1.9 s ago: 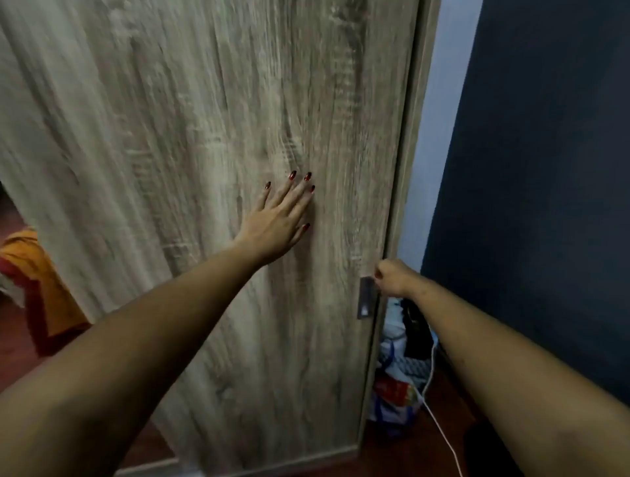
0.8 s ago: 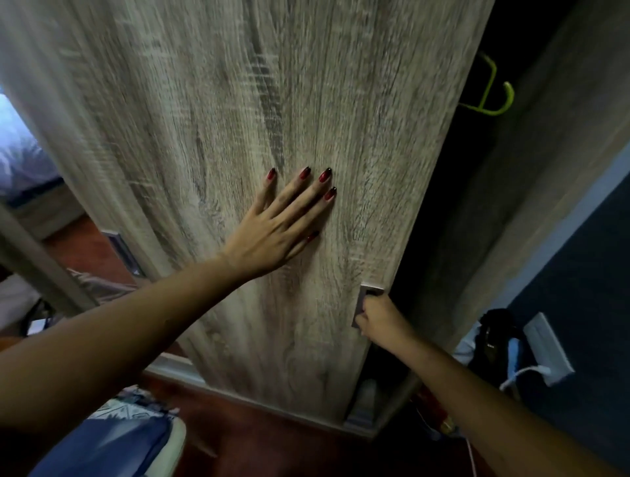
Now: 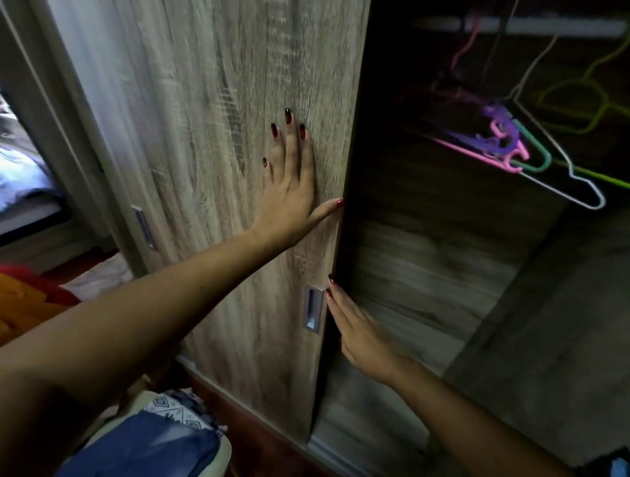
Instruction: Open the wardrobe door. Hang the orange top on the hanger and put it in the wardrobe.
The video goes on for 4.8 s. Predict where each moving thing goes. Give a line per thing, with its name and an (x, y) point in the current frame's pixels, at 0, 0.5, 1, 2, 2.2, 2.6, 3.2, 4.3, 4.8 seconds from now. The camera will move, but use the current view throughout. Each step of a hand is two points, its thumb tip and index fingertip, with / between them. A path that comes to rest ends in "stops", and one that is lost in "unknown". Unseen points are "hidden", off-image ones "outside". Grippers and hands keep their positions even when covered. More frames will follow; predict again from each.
wooden sliding wardrobe door: (222, 167) (169, 147) (150, 133) (150, 136) (145, 81) stops
orange T-shirt: (25, 307) (25, 307) (25, 307) (25, 307) (25, 307) (25, 307) outside outside (145, 316)
left hand: (344, 198)/(300, 135) (297, 186)/(252, 123) (269, 180)/(225, 119) (234, 216)/(197, 167) (149, 259)/(112, 225) outside outside outside (138, 209)/(157, 207)
right hand: (336, 330)/(325, 287) (298, 305)/(278, 273) (280, 295)/(262, 266) (258, 305)/(246, 269) (214, 316)/(202, 284) (56, 310)/(55, 302) outside outside (229, 239)/(212, 238)

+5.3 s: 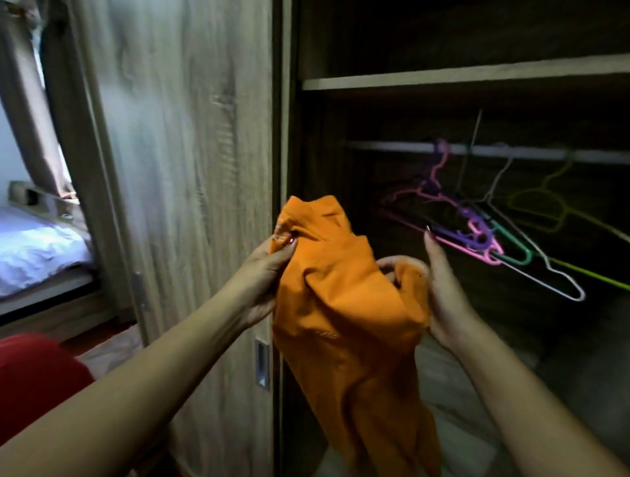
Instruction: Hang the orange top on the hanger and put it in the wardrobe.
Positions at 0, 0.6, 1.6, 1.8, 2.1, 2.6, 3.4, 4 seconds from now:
orange T-shirt: (349, 329) (375, 346) (348, 342) (313, 333) (281, 321) (300, 327) (307, 362) (320, 370)
purple plastic hanger: (443, 208) (443, 208) (443, 208) (443, 208) (431, 202) (431, 212) (426, 175) (342, 286)
left hand: (302, 241)/(312, 232) (344, 255)/(345, 222) (326, 234)/(348, 221) (321, 218)/(338, 211) (305, 207)/(321, 201) (295, 219)/(310, 216) (310, 249)/(326, 248) (295, 263)/(302, 251)
right hand: (410, 237)/(375, 265) (432, 234)/(418, 223) (449, 245)/(439, 247) (459, 218)/(455, 209) (458, 215)/(459, 198) (435, 236)/(433, 233) (421, 202)/(408, 234) (367, 291)/(369, 312)

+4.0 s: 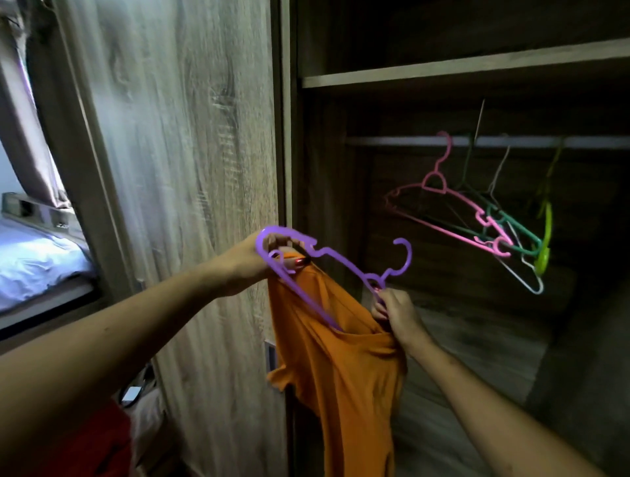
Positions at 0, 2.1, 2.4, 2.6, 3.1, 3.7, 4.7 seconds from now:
orange T-shirt: (340, 374) (449, 368) (434, 317) (384, 311) (367, 280) (368, 289) hidden
purple plastic hanger: (349, 285) (407, 234) (394, 159) (385, 140) (384, 150) (383, 160) hidden
left hand: (305, 265)/(312, 252) (332, 242)/(342, 233) (361, 239)/(376, 233) (371, 234)/(389, 242) (358, 289)/(354, 270) (365, 274)/(366, 264) (28, 350)/(39, 343)

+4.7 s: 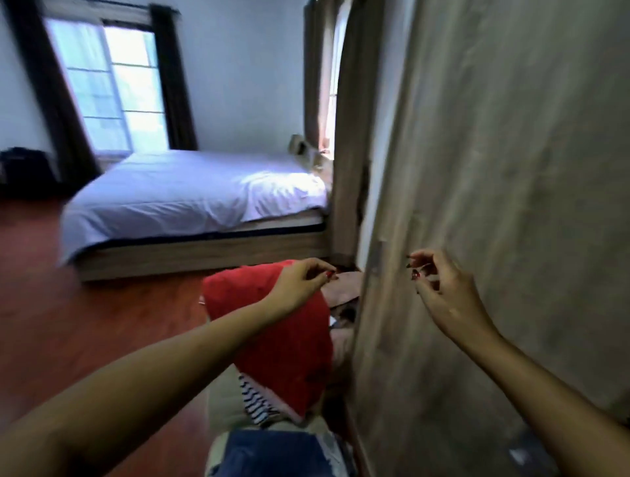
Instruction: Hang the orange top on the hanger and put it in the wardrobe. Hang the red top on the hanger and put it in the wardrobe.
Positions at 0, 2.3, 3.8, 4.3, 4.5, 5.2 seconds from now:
red polo shirt: (276, 334) outside hidden outside outside outside
left hand: (318, 276)/(324, 273) outside outside outside outside outside
right hand: (413, 275)/(404, 257) outside unknown

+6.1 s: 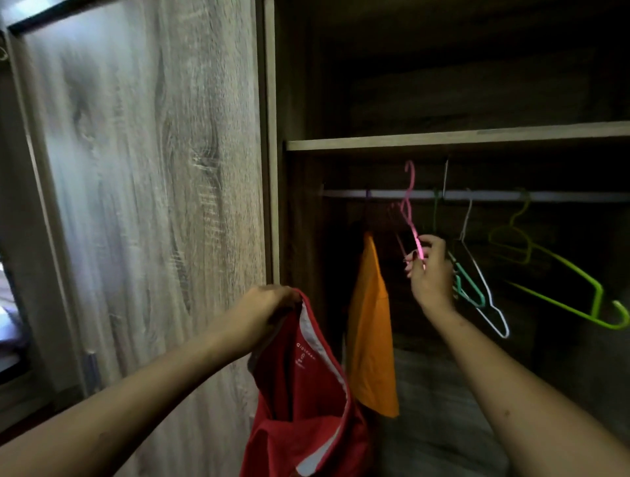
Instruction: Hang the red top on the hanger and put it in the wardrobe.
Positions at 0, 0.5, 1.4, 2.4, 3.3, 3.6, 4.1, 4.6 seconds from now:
red polo shirt: (305, 408) (342, 440) outside outside (411, 454) (455, 402) (335, 367) (345, 340)
pink plastic hanger: (411, 228) (424, 310) (369, 312) (390, 381) (374, 338) (371, 285) (361, 210) (367, 214)
left hand: (293, 306)/(305, 302) (311, 316)/(336, 295) (334, 305)/(352, 285) (332, 350)/(352, 338) (322, 316)/(321, 324) (336, 305)/(340, 302) (342, 348)/(350, 344) (315, 375)/(317, 366)
right hand: (419, 260)/(421, 239) (441, 323)/(446, 308) (406, 330)/(399, 327) (402, 363)/(409, 369) (474, 363)/(471, 372) (490, 293)/(432, 285) (322, 241)/(331, 235) (340, 243)/(347, 237)

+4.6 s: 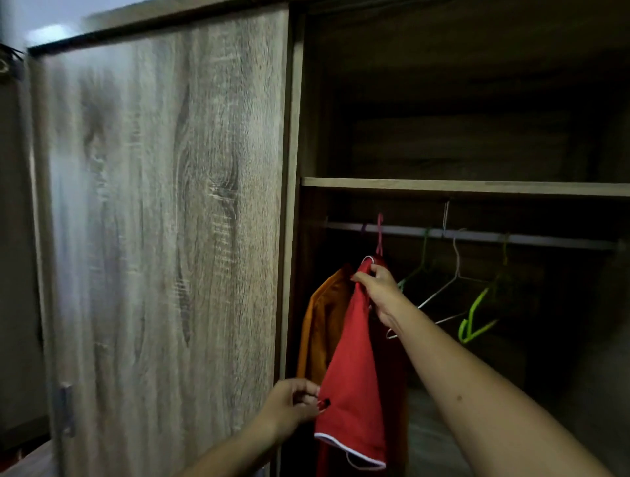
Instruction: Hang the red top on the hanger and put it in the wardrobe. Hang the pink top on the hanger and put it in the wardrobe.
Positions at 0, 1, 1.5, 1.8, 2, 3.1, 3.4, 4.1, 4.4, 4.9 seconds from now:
red polo shirt: (356, 379) (474, 372) stops
left hand: (325, 416)/(326, 406) outside outside outside outside outside (3, 423)/(2, 427) outside outside/(396, 455) outside
right hand: (349, 277)/(354, 271) (299, 379)/(292, 331) outside outside outside (114, 407)/(124, 425) (174, 456)/outside (405, 431)/(410, 445) (456, 367)/(455, 377) (442, 358)/(430, 359)

